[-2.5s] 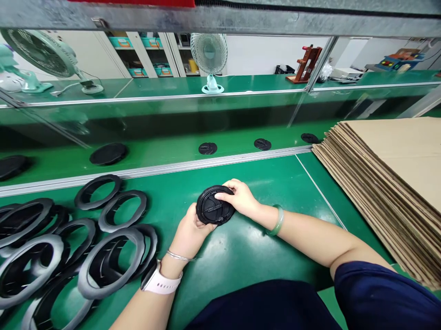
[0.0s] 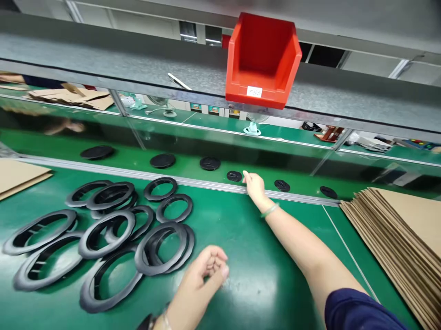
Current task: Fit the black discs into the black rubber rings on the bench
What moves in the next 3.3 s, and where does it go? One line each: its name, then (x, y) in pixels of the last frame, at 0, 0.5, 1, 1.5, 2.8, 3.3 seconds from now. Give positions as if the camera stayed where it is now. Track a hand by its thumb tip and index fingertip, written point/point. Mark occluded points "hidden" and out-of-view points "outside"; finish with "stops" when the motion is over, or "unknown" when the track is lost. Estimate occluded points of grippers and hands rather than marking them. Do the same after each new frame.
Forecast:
black rubber ring: (161, 247) (163, 248) (227, 243) (242, 270) (241, 248) (240, 249)
black plastic disc: (234, 176) (235, 176) (265, 217) (257, 225) (232, 251) (233, 251)
left hand: (227, 263)/(225, 261) (174, 272)/(180, 256) (214, 238)/(216, 234) (238, 254)/(242, 254) (247, 271)/(231, 254) (248, 272)/(233, 255)
right hand: (244, 175)/(240, 183) (234, 174)/(233, 176) (270, 216)/(268, 216) (265, 226)/(263, 223) (249, 253)/(247, 251) (246, 253)/(244, 252)

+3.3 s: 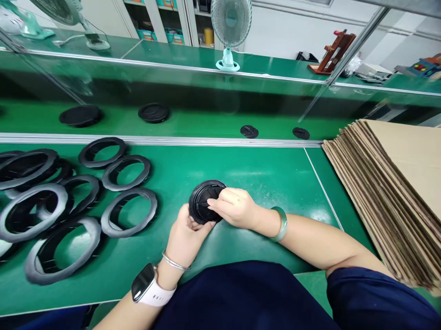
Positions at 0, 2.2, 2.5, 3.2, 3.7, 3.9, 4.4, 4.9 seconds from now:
black rubber ring: (209, 203) (211, 204) (211, 204) (207, 203) (189, 116) (193, 118) (186, 111) (170, 114)
black plastic disc: (209, 204) (211, 204) (211, 204) (207, 203) (189, 116) (193, 118) (186, 111) (170, 114)
black rubber ring: (130, 213) (130, 213) (130, 213) (130, 213) (130, 213) (130, 213) (130, 213) (120, 178)
black plastic disc: (249, 131) (249, 131) (249, 131) (249, 131) (229, 127) (230, 128) (231, 126) (234, 152)
left hand: (217, 221)/(202, 209) (213, 224)/(199, 202) (210, 220)/(200, 203) (207, 215)/(200, 201) (182, 129)/(184, 120) (189, 122)/(196, 118) (192, 136)/(202, 127) (164, 194)/(160, 192)
right hand: (212, 206)/(211, 205) (213, 190)/(216, 189) (211, 195)/(217, 189) (210, 178)/(212, 174) (230, 130)/(229, 131) (231, 130)/(229, 131) (231, 125)/(230, 129) (233, 145)/(232, 147)

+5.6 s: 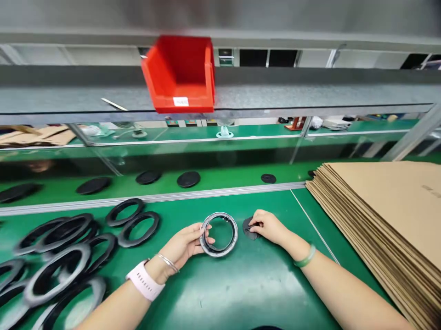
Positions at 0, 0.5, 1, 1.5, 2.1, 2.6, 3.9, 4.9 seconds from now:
black rubber ring: (219, 234) (219, 231) (202, 220) (214, 228) stops
black plastic disc: (251, 228) (245, 223) (247, 224) (223, 217) (211, 224) (210, 223) (215, 223) (215, 225)
left hand: (208, 228)/(211, 229) (211, 239)/(218, 227) (199, 221)/(202, 216) (208, 229)/(212, 228) (215, 242)/(208, 236) stops
right hand: (250, 230)/(249, 228) (246, 224)/(247, 223) (248, 225)/(247, 222) (229, 219)/(228, 218) (216, 230)/(215, 229) (216, 230)/(213, 226) (215, 226)/(218, 231) (214, 228)/(216, 230)

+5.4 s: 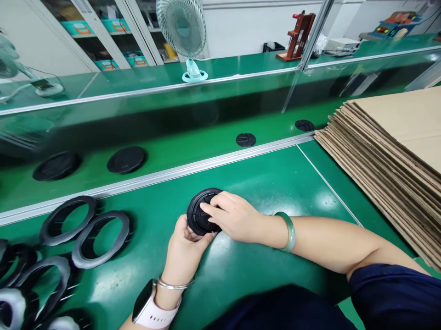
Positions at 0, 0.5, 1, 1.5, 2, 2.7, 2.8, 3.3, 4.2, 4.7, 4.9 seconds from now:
black rubber ring: (207, 212) (208, 215) (208, 217) (193, 206) (166, 138) (162, 145) stops
black plastic disc: (207, 212) (208, 215) (208, 217) (193, 206) (166, 138) (162, 145) stops
black rubber ring: (101, 239) (101, 239) (101, 239) (101, 239) (101, 239) (111, 239) (161, 226) (218, 219) (213, 216) stops
black plastic disc: (245, 139) (245, 139) (245, 139) (245, 139) (232, 142) (232, 175) (233, 184) (234, 183) (214, 216) (211, 220) (210, 220)
left hand: (217, 231)/(200, 218) (213, 231)/(202, 210) (213, 228)/(204, 210) (196, 210)/(190, 198) (191, 155)/(185, 144) (126, 251)/(136, 242) (152, 243)/(162, 239) (214, 243)/(209, 211) (220, 235)/(208, 217) stops
right hand: (212, 215)/(203, 203) (212, 201)/(216, 198) (207, 221)/(210, 197) (225, 172)/(226, 165) (234, 142)/(232, 141) (235, 167)/(234, 168) (237, 175)/(234, 176) (234, 185)/(231, 181) (218, 214)/(218, 213) (215, 223)/(216, 221) (219, 221)/(215, 222)

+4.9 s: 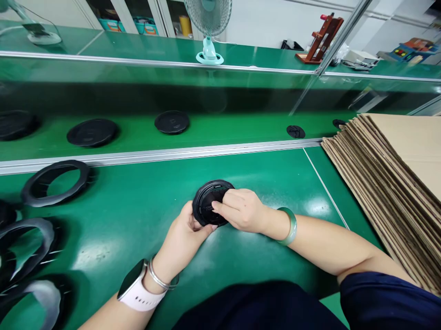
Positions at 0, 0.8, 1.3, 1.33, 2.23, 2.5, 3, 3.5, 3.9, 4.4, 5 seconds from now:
black rubber ring: (214, 204) (216, 203) (218, 205) (218, 205) (204, 198) (203, 188) (218, 128) (196, 115) stops
black plastic disc: (214, 204) (217, 203) (220, 205) (221, 205) (200, 202) (201, 190) (218, 127) (196, 115) stops
black rubber ring: (56, 182) (56, 182) (56, 182) (56, 182) (56, 182) (57, 187) (225, 221) (228, 217) (206, 204) (207, 201) (201, 199)
black plastic disc: (296, 132) (296, 132) (296, 132) (296, 132) (296, 132) (296, 132) (296, 132) (296, 132) (281, 130) (249, 153) (229, 184)
left hand: (218, 223)/(207, 204) (218, 222)/(206, 207) (217, 223)/(205, 204) (217, 223)/(204, 204) (152, 192)/(132, 172) (80, 196)/(85, 189) (220, 249)/(230, 235) (211, 226)/(217, 224) (196, 208)/(199, 206) (199, 211)/(202, 209) (203, 218)/(190, 207)
right hand: (219, 208)/(214, 208) (218, 206)/(208, 199) (218, 190)/(220, 188) (217, 191)/(221, 188) (226, 178)/(222, 171) (229, 171)/(222, 165) (225, 142)/(223, 128) (261, 126)/(257, 118) (279, 132)/(279, 130) (255, 150)/(256, 153) (229, 183)/(227, 182)

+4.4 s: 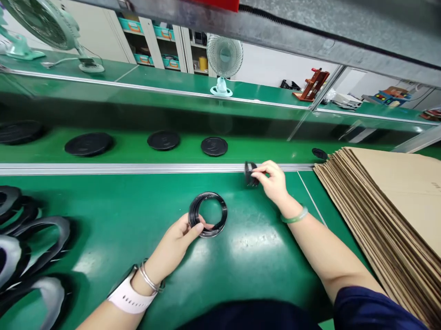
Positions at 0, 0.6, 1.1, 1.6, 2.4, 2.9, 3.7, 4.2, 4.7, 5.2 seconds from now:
black rubber ring: (208, 214) (203, 212) (208, 216) (209, 216) (205, 214) (210, 216) (243, 152) (244, 149) (242, 150) (240, 149)
black plastic disc: (251, 174) (232, 198) (211, 214) (210, 215) (209, 212) (215, 214) (233, 153) (236, 150) (233, 152) (232, 151)
black rubber ring: outside outside outside outside outside outside outside (16, 213) (59, 211) (160, 208)
black rubber ring: outside outside outside outside outside outside outside (30, 226) (67, 224) (154, 218)
black rubber ring: outside outside outside outside outside outside outside outside (32, 199) (146, 183)
black rubber ring: outside outside outside outside outside outside outside outside (14, 295) (100, 285)
left hand: (203, 221)/(204, 221) (205, 229)/(193, 217) (212, 232)/(200, 215) (212, 233)/(201, 216) (212, 231)/(199, 214) (212, 233)/(201, 216) (214, 237)/(208, 213) (33, 202)/(14, 184) (62, 213)/(59, 188) (33, 220)/(16, 195)
right hand: (255, 171)/(255, 173) (230, 198)/(228, 197) (214, 218)/(210, 218) (214, 218)/(210, 217) (215, 211)/(211, 197) (214, 204)/(221, 202) (238, 159)/(241, 151) (243, 166)/(246, 155) (242, 165)/(243, 156) (244, 165)/(242, 156)

